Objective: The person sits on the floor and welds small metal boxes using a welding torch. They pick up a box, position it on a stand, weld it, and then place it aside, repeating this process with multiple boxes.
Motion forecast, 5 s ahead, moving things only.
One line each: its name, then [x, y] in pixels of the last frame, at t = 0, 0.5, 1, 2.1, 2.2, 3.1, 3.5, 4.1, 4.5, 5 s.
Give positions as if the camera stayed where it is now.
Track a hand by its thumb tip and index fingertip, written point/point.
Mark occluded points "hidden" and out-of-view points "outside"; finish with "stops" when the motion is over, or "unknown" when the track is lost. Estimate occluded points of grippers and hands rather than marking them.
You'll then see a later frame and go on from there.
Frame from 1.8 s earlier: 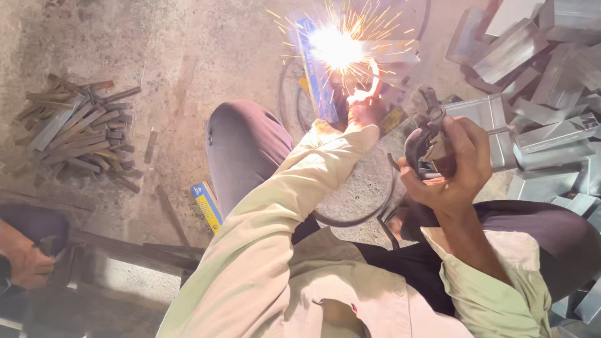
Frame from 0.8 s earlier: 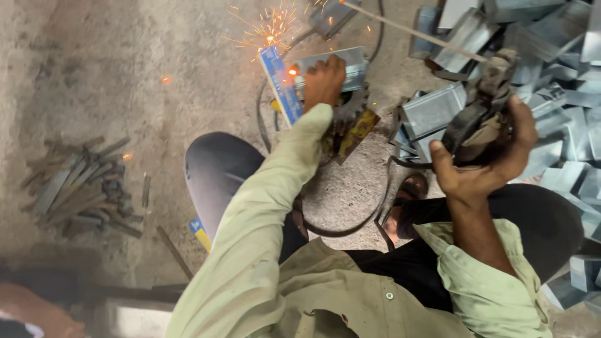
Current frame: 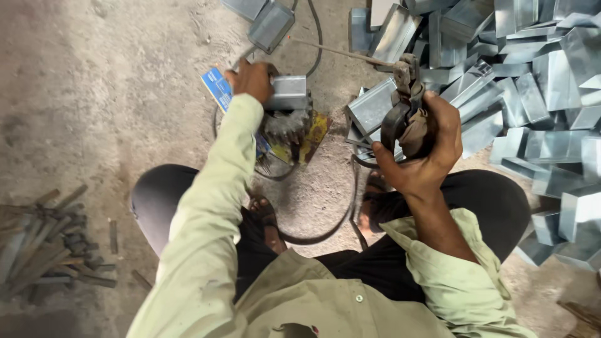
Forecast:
welding electrode holder with rod: [405, 108] [385, 129] [382, 123] [380, 119] [379, 120] [315, 111] [311, 110] stops
small galvanized metal box: [282, 93] [266, 92] stops
left hand: [267, 81]/[275, 75] [257, 79]/[256, 59] [210, 82]/[202, 65] [212, 78]/[208, 67] [211, 78]/[207, 67] [170, 78]/[157, 60] [176, 81]/[164, 65] stops
right hand: [379, 141]/[430, 97] [372, 155]/[402, 109] [367, 154]/[396, 110] [368, 151]/[397, 109] [368, 149]/[397, 108] [310, 144]/[324, 97] [309, 140]/[320, 94] [307, 139]/[319, 93] [307, 138]/[316, 94] [306, 138]/[314, 95]

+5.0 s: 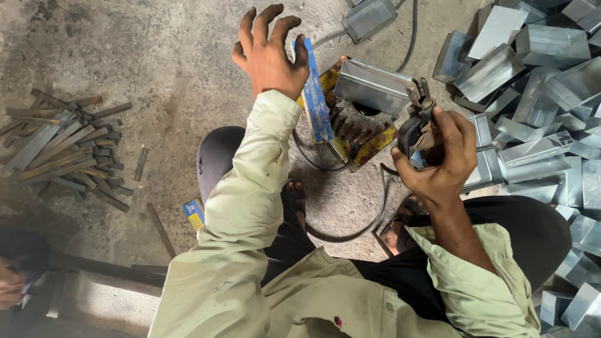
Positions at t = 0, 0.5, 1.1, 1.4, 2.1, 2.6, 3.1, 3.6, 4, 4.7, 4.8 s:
welding electrode holder with rod: [419, 120] [418, 118] [440, 123] [523, 125] [587, 161] [589, 176] outside outside outside outside outside
small galvanized metal box: [373, 86] [373, 86] [373, 86] [386, 92] [392, 110] [395, 128] [432, 153] [400, 195] [467, 137] outside outside
small galvanized metal box: [485, 168] [485, 168] [485, 168] [485, 168] [485, 168] [485, 168] [485, 168] [485, 168] [485, 168] [469, 172] [451, 158]
left hand: [300, 40]/[296, 23] [298, 38]/[294, 19] [298, 35]/[292, 12] [343, 77]/[350, 47] [384, 123]/[385, 116] [361, 146]/[376, 136] [358, 151]/[377, 143] [353, 176]/[371, 172] [429, 104]/[437, 89] [432, 158]/[439, 156] [406, 138]/[416, 135]
right hand: [399, 146]/[436, 109] [396, 144]/[437, 110] [414, 147]/[462, 115] [469, 146]/[550, 124] [531, 171]/outside [532, 184]/outside [588, 202]/outside outside outside outside outside

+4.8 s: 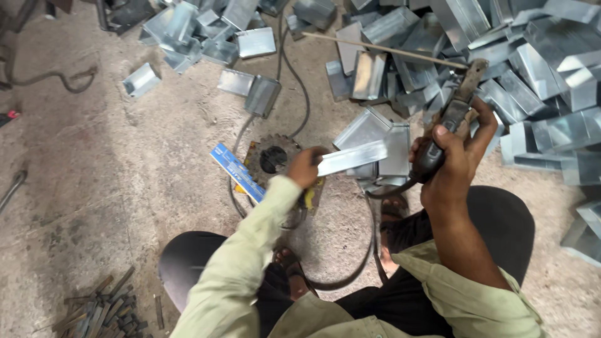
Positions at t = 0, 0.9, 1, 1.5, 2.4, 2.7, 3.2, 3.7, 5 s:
welding electrode holder with rod: [451, 119] [342, 168] [342, 167] [341, 162] [342, 160] [342, 159] [309, 163] [275, 162] [286, 163]
small galvanized metal box: [352, 158] [253, 151] stops
left hand: [320, 160]/[326, 153] [238, 138]/[228, 123] [227, 135]/[219, 123] [211, 132]/[206, 124] [210, 132]/[207, 124] [212, 130]/[206, 123] [176, 129]/[166, 120] [138, 139]/[126, 140] unknown
right hand: [437, 131]/[469, 100] [335, 194]/[348, 154] [336, 193]/[348, 152] [334, 188]/[345, 148] [336, 187]/[349, 148] [338, 186]/[352, 146] [305, 189]/[314, 148] [278, 188]/[276, 148] [283, 183]/[289, 139]

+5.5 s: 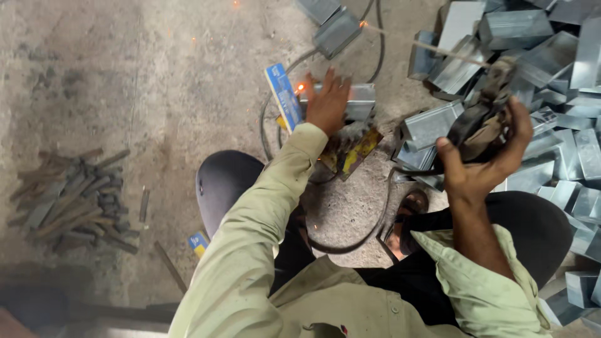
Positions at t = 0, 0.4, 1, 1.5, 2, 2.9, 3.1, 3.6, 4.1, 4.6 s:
welding electrode holder with rod: [483, 111] [498, 126] [495, 134] [452, 142] [444, 142] [447, 144] [446, 144] [447, 139] [393, 122] [348, 115]
small galvanized metal box: [340, 100] [332, 107] [337, 126] [331, 91] [331, 86] [331, 90] [329, 90] [332, 85] [331, 91] [324, 84]
left hand: [341, 109]/[347, 76] [333, 121]/[341, 115] [321, 110]/[325, 106] [327, 104]/[330, 93] [325, 108]/[329, 95] [326, 111]/[330, 97] [324, 114]/[329, 95] [333, 104]/[337, 87] [335, 111]/[334, 92] [338, 104]/[334, 97]
right hand: [444, 140]/[512, 107] [457, 149]/[528, 119] [458, 153]/[526, 123] [428, 165]/[475, 123] [422, 165]/[465, 123] [426, 168]/[467, 127] [424, 167]/[466, 127] [428, 166]/[469, 128] [378, 147]/[414, 104] [339, 140]/[359, 95]

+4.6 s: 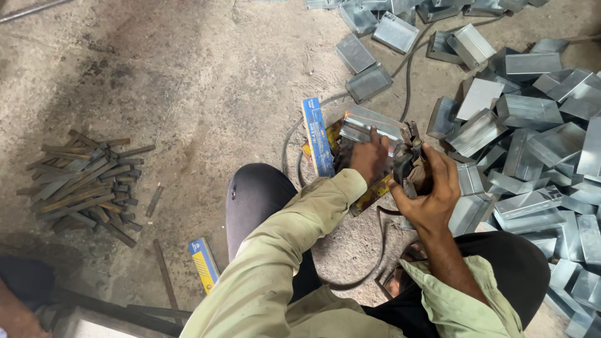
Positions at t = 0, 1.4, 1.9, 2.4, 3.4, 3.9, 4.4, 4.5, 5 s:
welding electrode holder with rod: [409, 160] [495, 168] outside outside outside [513, 193] [507, 194] stops
small galvanized metal box: [374, 130] [381, 136] [380, 156] outside hidden hidden hidden hidden hidden
small galvanized metal box: [467, 179] [467, 179] [467, 179] [467, 179] [396, 160] [394, 145] [391, 140] stops
left hand: [380, 150]/[378, 143] [380, 143]/[384, 136] [378, 144]/[382, 143] outside [353, 153]/[366, 144] [366, 140]/[376, 123] [361, 99]/[366, 86] [360, 97]/[364, 85] [365, 96]/[367, 89]
right hand: [394, 180]/[426, 145] [457, 184]/[518, 163] [558, 232]/outside outside [600, 247]/outside [483, 212]/[541, 188] [479, 213]/[531, 186] stops

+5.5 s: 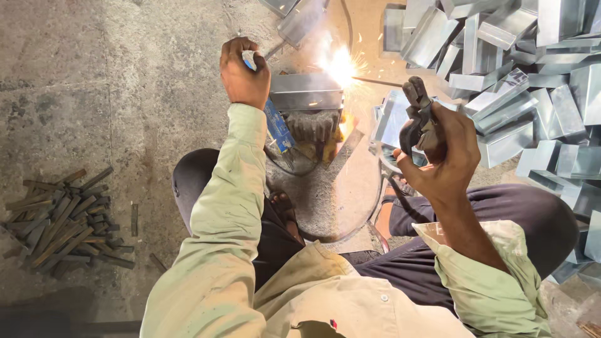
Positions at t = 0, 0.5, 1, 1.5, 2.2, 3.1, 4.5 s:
welding electrode holder with rod: [419, 118] [410, 112] [333, 112] [334, 113] [346, 113] [457, 97] [420, 113]
small galvanized metal box: [305, 93] [305, 93] [305, 93] [305, 93] [305, 93] [314, 97] [307, 77]
left hand: [254, 56]/[252, 49] [236, 53]/[229, 40] [191, 53]/[177, 42] [192, 52]/[179, 41] [194, 47]/[181, 35] [321, 109]/[315, 98] [312, 106]/[311, 92]
right hand: [399, 148]/[435, 106] [388, 143]/[428, 100] [331, 140]/[342, 94] [328, 140]/[343, 95] [337, 135]/[359, 89] [421, 123]/[483, 87] [399, 139]/[436, 96]

